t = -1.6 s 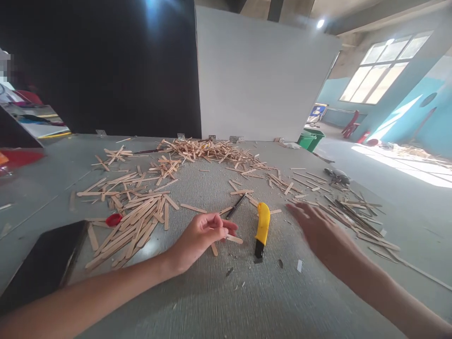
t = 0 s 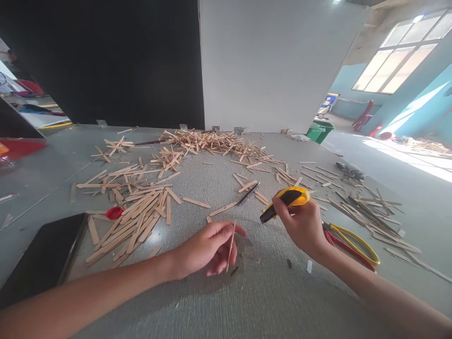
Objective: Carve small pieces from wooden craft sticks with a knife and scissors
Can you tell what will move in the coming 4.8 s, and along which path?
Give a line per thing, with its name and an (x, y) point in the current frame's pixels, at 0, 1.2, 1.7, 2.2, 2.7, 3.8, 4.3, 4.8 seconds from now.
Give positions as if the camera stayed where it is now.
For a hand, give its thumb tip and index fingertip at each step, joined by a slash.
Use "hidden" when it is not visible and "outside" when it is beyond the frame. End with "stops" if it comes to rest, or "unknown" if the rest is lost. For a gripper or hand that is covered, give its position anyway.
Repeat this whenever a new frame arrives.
wooden craft stick: (231, 247) (233, 230) stops
yellow utility knife: (287, 201) (284, 260) (285, 259) (286, 258) (288, 273) (297, 260) (288, 256) (289, 259)
left hand: (241, 226)/(244, 239) (245, 241)/(235, 241) (243, 242)/(236, 240) (243, 241)/(237, 240) (243, 246)/(239, 241) (245, 241)/(238, 237) stops
right hand: (272, 199)/(276, 208) (252, 245)/(244, 239) (251, 242)/(245, 238) (251, 241)/(246, 239) (248, 249)/(241, 245) (250, 240)/(243, 241) (250, 237)/(242, 234) (248, 240)/(241, 237)

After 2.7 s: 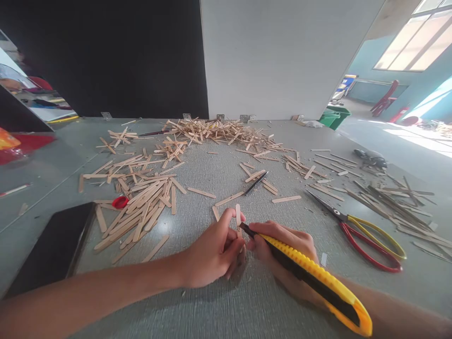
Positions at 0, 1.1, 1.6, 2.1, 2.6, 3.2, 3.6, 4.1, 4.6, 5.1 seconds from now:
yellow utility knife: (309, 271) (311, 251) (305, 248) (305, 252) (307, 255) (307, 258) (308, 258) (311, 252) (308, 262) (301, 275)
right hand: (256, 240)/(248, 236) (258, 230)/(250, 231) (257, 227)/(249, 223) (255, 230)/(247, 227) (256, 233)/(248, 229) (257, 234)/(250, 230) (257, 234)/(249, 231) (258, 234)/(247, 230) (256, 245)/(245, 237) (256, 258)/(238, 247)

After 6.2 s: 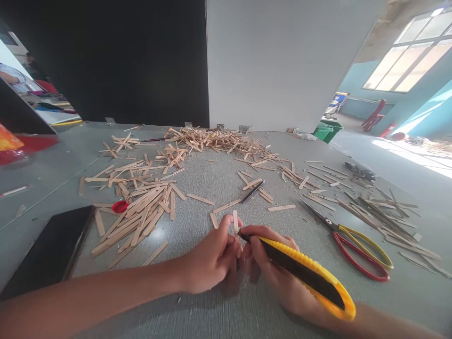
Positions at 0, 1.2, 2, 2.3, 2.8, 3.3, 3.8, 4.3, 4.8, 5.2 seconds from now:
yellow utility knife: (300, 268) (294, 253) (308, 276) (305, 271) stops
left hand: (251, 243)/(243, 238) (251, 245)/(244, 236) (250, 237)/(248, 239) (249, 238)/(250, 235) (245, 234)/(248, 231) (245, 227)/(247, 235) (242, 231)/(245, 232) (250, 233)/(244, 232) (246, 238)/(244, 228) (249, 238)/(244, 227)
right hand: (250, 237)/(239, 239) (250, 239)/(237, 242) (256, 246)/(256, 239) (257, 241)/(254, 234) (255, 241)/(250, 234) (254, 244)/(248, 235) (255, 242)/(249, 234) (256, 243)/(245, 233) stops

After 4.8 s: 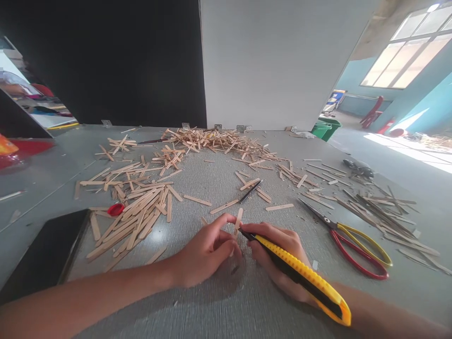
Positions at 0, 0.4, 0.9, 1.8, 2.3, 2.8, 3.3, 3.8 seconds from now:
wooden craft stick: (237, 225) (237, 225) (237, 226) (231, 224) (232, 227) (235, 229) (235, 228) (227, 221)
yellow utility knife: (298, 272) (297, 272) (297, 271) (300, 271) (301, 270) (297, 269) (294, 269) (270, 264)
left hand: (241, 240)/(241, 230) (245, 240)/(240, 228) (246, 242)/(244, 240) (241, 224)/(235, 236) (244, 235)/(237, 242) (249, 246)/(239, 248) (249, 241)/(237, 248) (236, 219)/(228, 222)
right hand: (251, 245)/(240, 234) (250, 245)/(240, 235) (250, 246)/(240, 236) (250, 246)/(239, 241) (251, 247)/(240, 234) (247, 249)/(238, 236) (247, 245)/(237, 237) (298, 234)/(267, 219)

